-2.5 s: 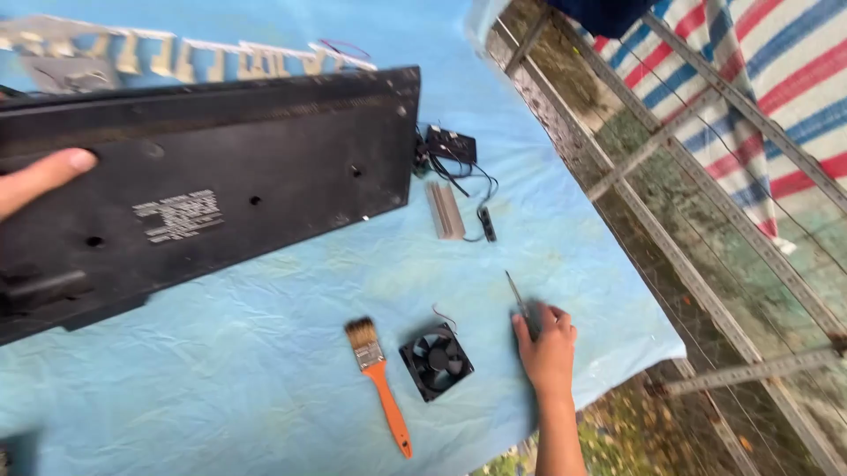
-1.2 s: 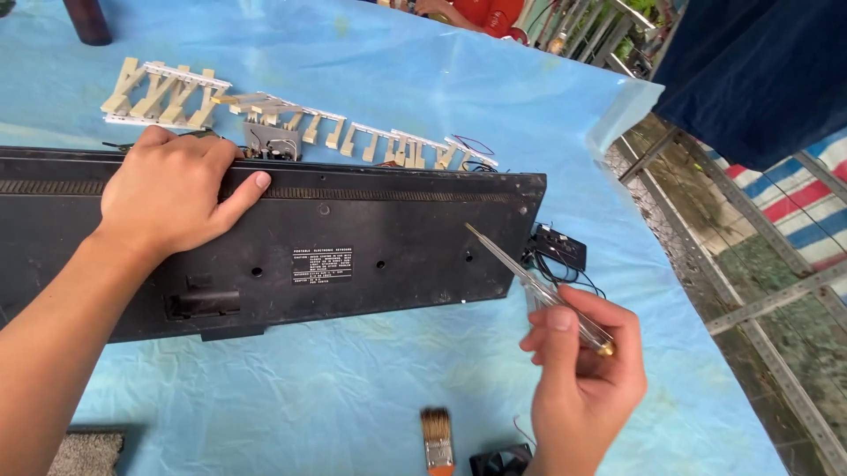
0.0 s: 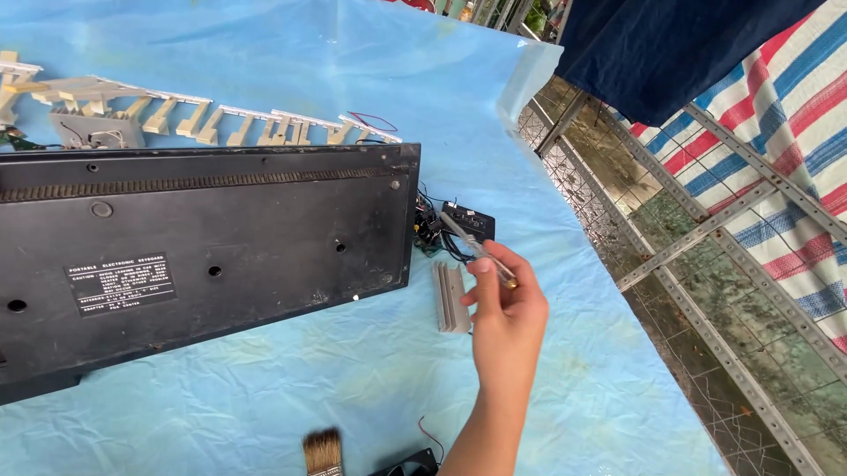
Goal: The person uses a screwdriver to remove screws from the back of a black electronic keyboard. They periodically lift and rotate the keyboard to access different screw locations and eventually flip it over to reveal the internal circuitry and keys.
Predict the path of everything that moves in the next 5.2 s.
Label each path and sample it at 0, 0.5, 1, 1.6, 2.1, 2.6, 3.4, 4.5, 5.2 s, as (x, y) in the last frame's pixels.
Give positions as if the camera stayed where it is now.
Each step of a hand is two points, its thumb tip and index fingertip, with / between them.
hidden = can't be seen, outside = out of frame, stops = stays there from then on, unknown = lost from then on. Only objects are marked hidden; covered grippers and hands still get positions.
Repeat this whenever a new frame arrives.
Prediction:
black electronic keyboard: hidden hidden hidden (29, 266) outside outside (9, 259) (10, 259) (16, 255)
clear-handled screwdriver: (476, 247) (440, 241) (444, 250) (404, 264) (172, 422) (147, 400) (160, 377) (167, 374) (184, 364)
right hand: (488, 261)/(487, 248) (455, 257)/(455, 246) (455, 261)/(454, 256) (419, 277)/(419, 268) (186, 431)/(190, 381) (151, 426)/(161, 396) (165, 398)/(178, 378) (161, 382)/(183, 407) (187, 383)/(205, 387)

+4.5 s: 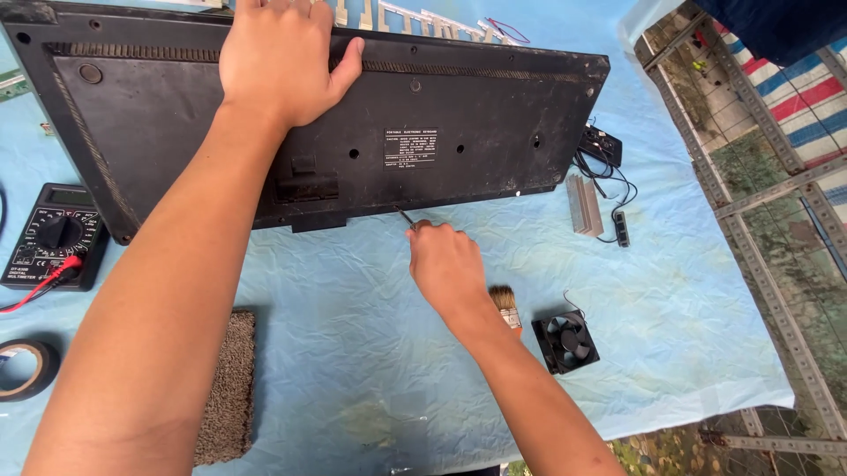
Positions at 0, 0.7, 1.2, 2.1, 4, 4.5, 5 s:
left hand: (358, 40)/(312, 23) (359, 41)/(309, 37) (357, 41)/(308, 27) (356, 37)/(305, 29) (347, 34)/(296, 51) (348, 37)/(304, 36) (355, 35)/(307, 39)
right hand: (415, 233)/(429, 253) (422, 239)/(427, 245) (410, 218)/(428, 248) (436, 246)/(420, 231) (418, 220)/(425, 249) (416, 221)/(415, 252) (433, 251)/(414, 239)

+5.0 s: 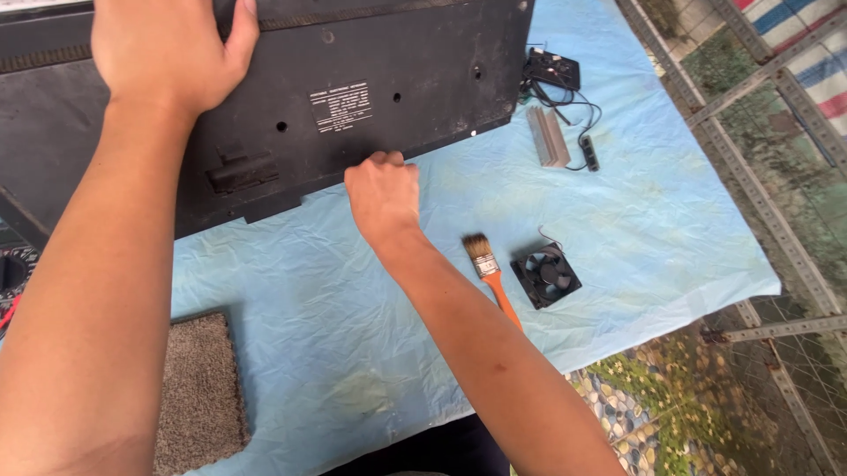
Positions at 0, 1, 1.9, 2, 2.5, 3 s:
clear-handled screwdriver: (370, 202) (366, 218) (363, 192) (365, 195) (379, 208) (374, 189)
left hand: (248, 0)/(199, 16) (242, 8)/(190, 7) (242, 10)/(185, 12) (245, 13)/(190, 25) (241, 10)/(186, 26) (248, 12)/(194, 25)
right hand: (397, 217)/(374, 208) (365, 209)/(359, 215) (358, 204)/(354, 211) (380, 213)/(362, 216) (364, 197)/(356, 214) (401, 217)/(380, 214)

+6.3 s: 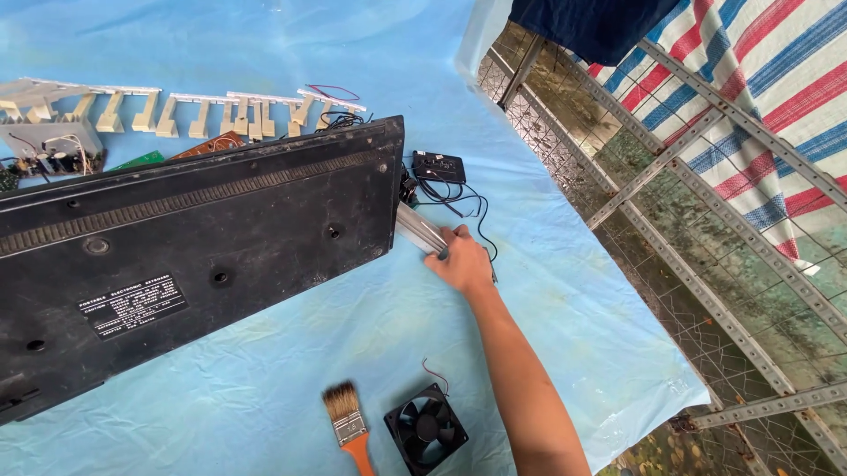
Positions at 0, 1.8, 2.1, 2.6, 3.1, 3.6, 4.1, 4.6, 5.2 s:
black electronic keyboard: hidden hidden hidden hidden (52, 306) (61, 309) (40, 311) outside (0, 292)
clear-handled screwdriver: hidden hidden (474, 233) (526, 246) (466, 309) (452, 433) (519, 327) (258, 419) (145, 386)
black square cooling fan: (426, 428) (426, 428) (426, 428) (426, 428) (426, 428) (428, 428) (513, 337) (503, 339) (503, 339)
small inline cable remote: (481, 270) (481, 270) (487, 251) (496, 227) (480, 226) stops
right hand: (431, 260)/(440, 235) (429, 252)/(449, 239) (446, 250)/(474, 234) (512, 245)/(522, 245) (462, 329)/(451, 315) (420, 450)/(461, 403) (483, 336)/(511, 322) (244, 431)/(216, 446) (161, 391)/(186, 402)

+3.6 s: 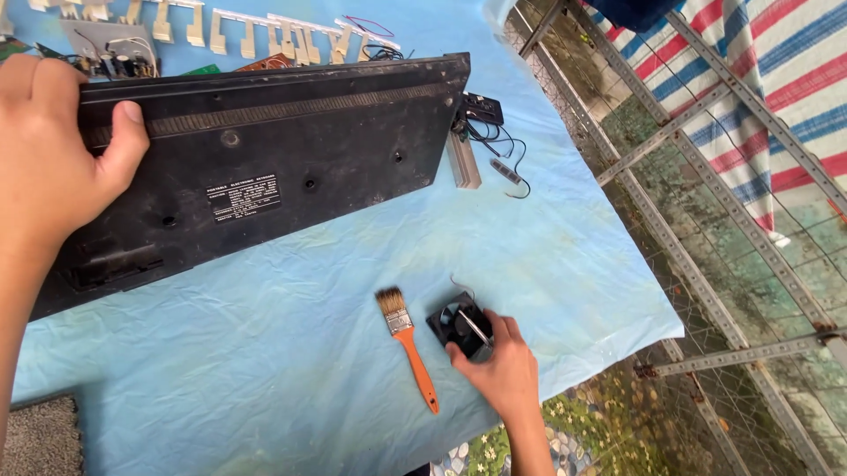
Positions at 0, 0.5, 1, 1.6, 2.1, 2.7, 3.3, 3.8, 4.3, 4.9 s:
black electronic keyboard: (159, 192) (152, 187) (130, 181) (121, 165) (132, 150) stops
clear-handled screwdriver: (480, 333) (540, 254) (325, 305) (247, 260) (285, 259) (284, 243) (276, 246) (262, 255) (276, 239) (269, 242)
black square cooling fan: (462, 327) (536, 260) (527, 262) stops
left hand: (122, 106)/(72, 102) (123, 95)/(54, 101) (115, 89)/(48, 99) (106, 70)/(45, 81) (103, 53)/(45, 62) (102, 50)/(43, 60) (108, 49)/(48, 47) (114, 50)/(52, 48) stops
right hand: (454, 343)/(487, 311) (508, 259)/(532, 251) (316, 311)/(287, 325) (261, 264)/(280, 276) (290, 264)/(297, 267) (290, 249)/(298, 247) (263, 257)/(276, 252) (267, 272)/(279, 274) (267, 248)/(291, 234) (268, 253)/(290, 248)

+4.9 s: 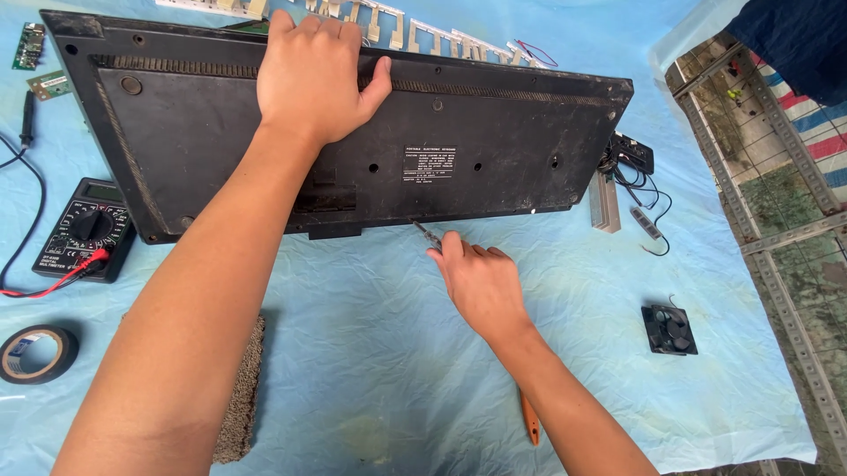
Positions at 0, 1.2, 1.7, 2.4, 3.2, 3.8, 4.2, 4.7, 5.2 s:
right hand: (434, 252)/(456, 254) (438, 258)/(458, 258) (433, 242)/(451, 250) (428, 250)/(439, 239) (431, 244)/(443, 233) (437, 251)/(444, 255) (442, 248)/(448, 242) stops

